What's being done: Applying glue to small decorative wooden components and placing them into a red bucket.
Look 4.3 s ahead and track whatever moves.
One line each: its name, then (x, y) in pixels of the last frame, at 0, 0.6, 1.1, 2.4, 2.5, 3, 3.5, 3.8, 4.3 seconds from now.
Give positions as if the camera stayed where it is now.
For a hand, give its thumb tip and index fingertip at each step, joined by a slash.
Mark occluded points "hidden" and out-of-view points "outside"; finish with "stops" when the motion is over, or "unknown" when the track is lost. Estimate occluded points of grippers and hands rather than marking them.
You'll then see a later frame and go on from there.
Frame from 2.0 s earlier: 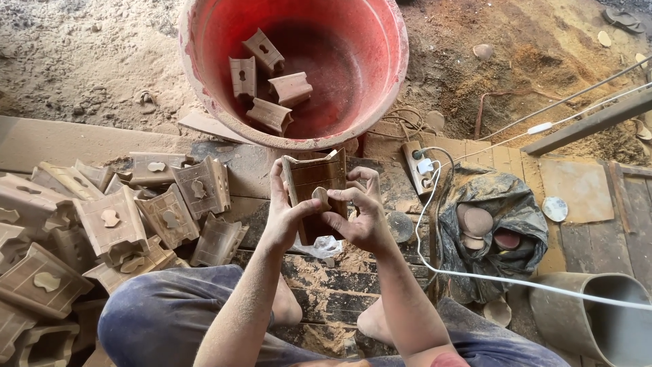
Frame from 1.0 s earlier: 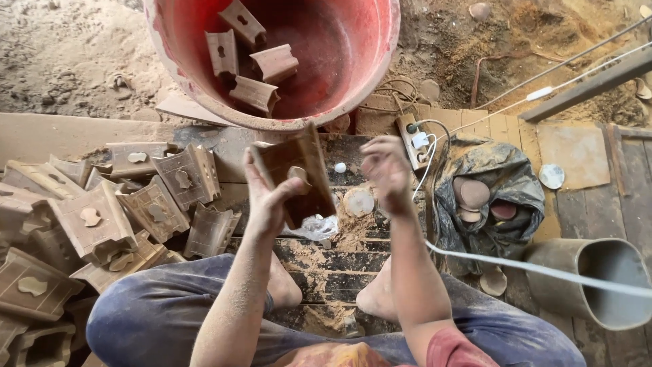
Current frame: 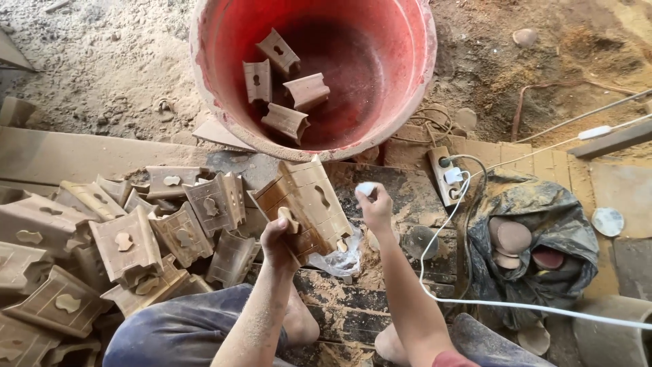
dark brown carved wooden holder: (304, 209) (321, 210) (322, 219) (330, 214) (329, 215) (327, 218) (331, 215) stops
small pale wooden ornament: (287, 217) (315, 215) (324, 224) (329, 221) (328, 222) (326, 226) (329, 223) stops
small white glue bottle: (366, 190) (369, 215) (366, 229) (368, 233) (368, 234) (362, 235) (362, 238) (362, 240) (370, 235)
left hand: (288, 218)/(288, 209) (308, 217)/(283, 184) (322, 236)/(288, 192) (325, 231)/(300, 197) (325, 229)/(299, 195) (321, 236)/(294, 203) (322, 225)/(296, 192) (324, 224)/(303, 191) (327, 225)/(319, 205)
right hand: (356, 191)/(363, 189) (378, 221)/(378, 204) (371, 223)/(369, 215) (365, 228)/(379, 224) (364, 229)/(379, 224) (359, 230)/(373, 225) (359, 231)/(379, 226) (360, 233)/(377, 228) (374, 228)/(393, 222)

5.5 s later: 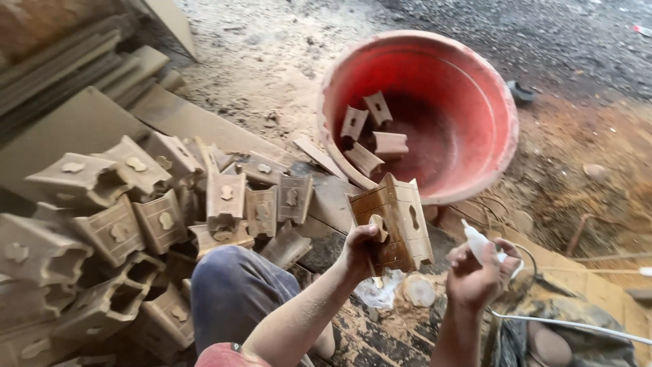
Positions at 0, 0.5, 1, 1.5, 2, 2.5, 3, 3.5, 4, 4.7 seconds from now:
dark brown carved wooden holder: (391, 224) (286, 183) (103, 210) (44, 197) hidden hidden hidden hidden hidden hidden
small pale wooden ornament: (378, 227) (274, 183) (115, 212) (19, 203) hidden hidden hidden hidden hidden hidden
small white glue bottle: (481, 246) (469, 232) (426, 213) (422, 227) (434, 234) (426, 252) (446, 264) (446, 264) (446, 264) hidden
light brown carved wooden holder: (364, 160) (364, 160) (364, 160) (364, 160) (364, 160) (364, 160) (364, 160) (364, 160) (389, 171) (382, 163)
left hand: (374, 231)/(380, 230) (244, 163)/(294, 164) (69, 212)/(72, 200) outside/(6, 189) (317, 281)/(311, 278) (314, 279)/(305, 280) (333, 167)/(336, 139) (378, 182)/(395, 165) (383, 183)/(393, 156) (363, 160)/(373, 155)
right hand: (490, 244)/(504, 242) (476, 235)/(484, 231) (423, 217)/(435, 204) (415, 233)/(425, 221) (422, 239)/(429, 233) (413, 257)/(418, 252) (413, 295)/(415, 293) (404, 359)/(407, 357) outside (423, 253)/(415, 238)

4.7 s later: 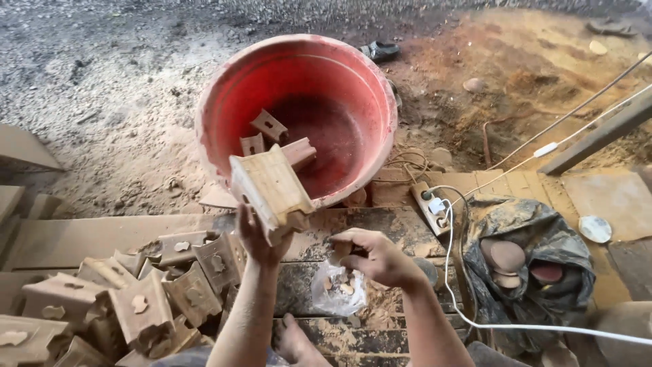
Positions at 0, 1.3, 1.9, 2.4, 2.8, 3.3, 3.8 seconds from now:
light brown carved wooden holder: (271, 192) (330, 257) (321, 249) (316, 255) (313, 256) (330, 260) (320, 254)
small tan wooden ornament: (341, 248) (381, 220) (328, 249) (320, 254) (319, 255) (335, 256) (326, 254)
left hand: (247, 201)/(258, 189) (317, 266)/(293, 229) (320, 259)/(296, 235) (318, 258)/(286, 239) (310, 257)/(280, 235) (330, 261)/(300, 233) (323, 261)/(290, 236)
right hand: (336, 263)/(325, 251) (380, 229)/(381, 215) (330, 257)/(330, 246) (325, 263)/(324, 254) (325, 260)/(323, 257) (336, 248)/(335, 241) (324, 264)/(327, 247)

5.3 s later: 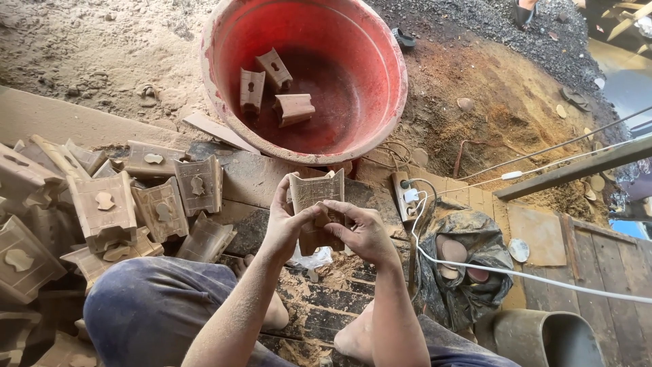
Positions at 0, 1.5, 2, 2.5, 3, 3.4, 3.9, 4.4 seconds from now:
small white glue bottle: hidden (340, 210) (347, 213) (361, 181) (373, 194) (368, 199) (372, 207) (374, 206)
light brown carved wooden holder: (319, 209) (299, 196) (300, 195) (308, 205) (321, 197) (326, 196) (335, 202) (337, 203)
small tan wooden ornament: (321, 208) (300, 197) (301, 198) (308, 207) (323, 199) (329, 196) (336, 203) (338, 204)
left hand: (319, 208)/(294, 172) (304, 194)/(272, 170) (308, 196)/(275, 173) (309, 205)/(284, 180) (322, 195)/(300, 172) (330, 196)/(304, 167) (339, 200)/(307, 167) (337, 201)/(307, 171)
right hand: (319, 227)/(320, 203) (338, 228)/(356, 212) (336, 214)/(346, 210) (353, 188)/(358, 180) (381, 201)/(373, 190) (389, 202)/(377, 190) (383, 201)/(380, 196) (382, 201)/(382, 196)

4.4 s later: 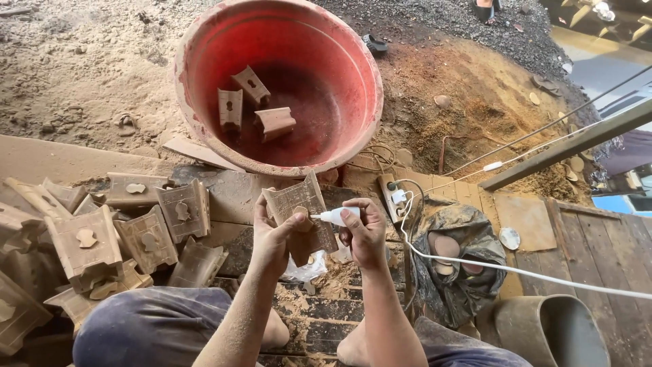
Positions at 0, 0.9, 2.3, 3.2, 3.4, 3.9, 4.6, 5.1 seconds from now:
small white glue bottle: (339, 216) (362, 208) (327, 236) (333, 232) (332, 234) (335, 234) (347, 229) (506, 266)
right hand: (346, 210)/(346, 205) (352, 210)/(343, 208) (316, 234)/(324, 238) (316, 236)/(325, 235) (318, 237)/(330, 240) (318, 238)/(331, 239) (323, 230)/(333, 231) (478, 246)/(539, 222)

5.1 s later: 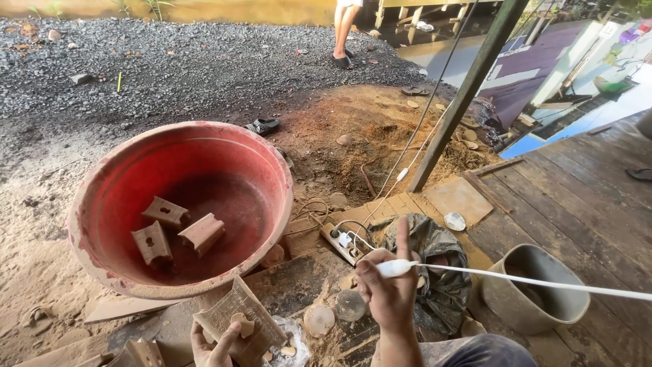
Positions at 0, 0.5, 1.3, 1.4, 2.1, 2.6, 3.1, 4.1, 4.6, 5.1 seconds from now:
small white glue bottle: (394, 268) (324, 261) (271, 288) (270, 286) (263, 304) (262, 294) (260, 297) (274, 315) (271, 325) (274, 297)
light brown carved wooden holder: (239, 324) (237, 322) (229, 321) (227, 321) (228, 327) (225, 325) (219, 322) (221, 322) (222, 324) (227, 325)
small tan wooden ornament: (242, 324) (239, 321) (231, 321) (230, 321) (230, 329) (228, 329) (225, 320) (227, 319) (229, 324) (230, 326)
left hand: (235, 329)/(206, 311) (232, 328)/(204, 311) (222, 326)/(194, 316) (221, 327)/(193, 317) (224, 328)/(185, 321) (224, 328)/(184, 320) (217, 327)/(183, 314) (220, 328)/(183, 316) stops
right hand: (361, 266)/(401, 216) (317, 272)/(325, 261) (278, 280)/(270, 276) (277, 281)/(268, 277) (264, 295)/(260, 294) (269, 284)/(266, 281) (267, 296)/(250, 293) (250, 330)/(263, 328) (241, 341)/(261, 341) (264, 308)/(272, 294)

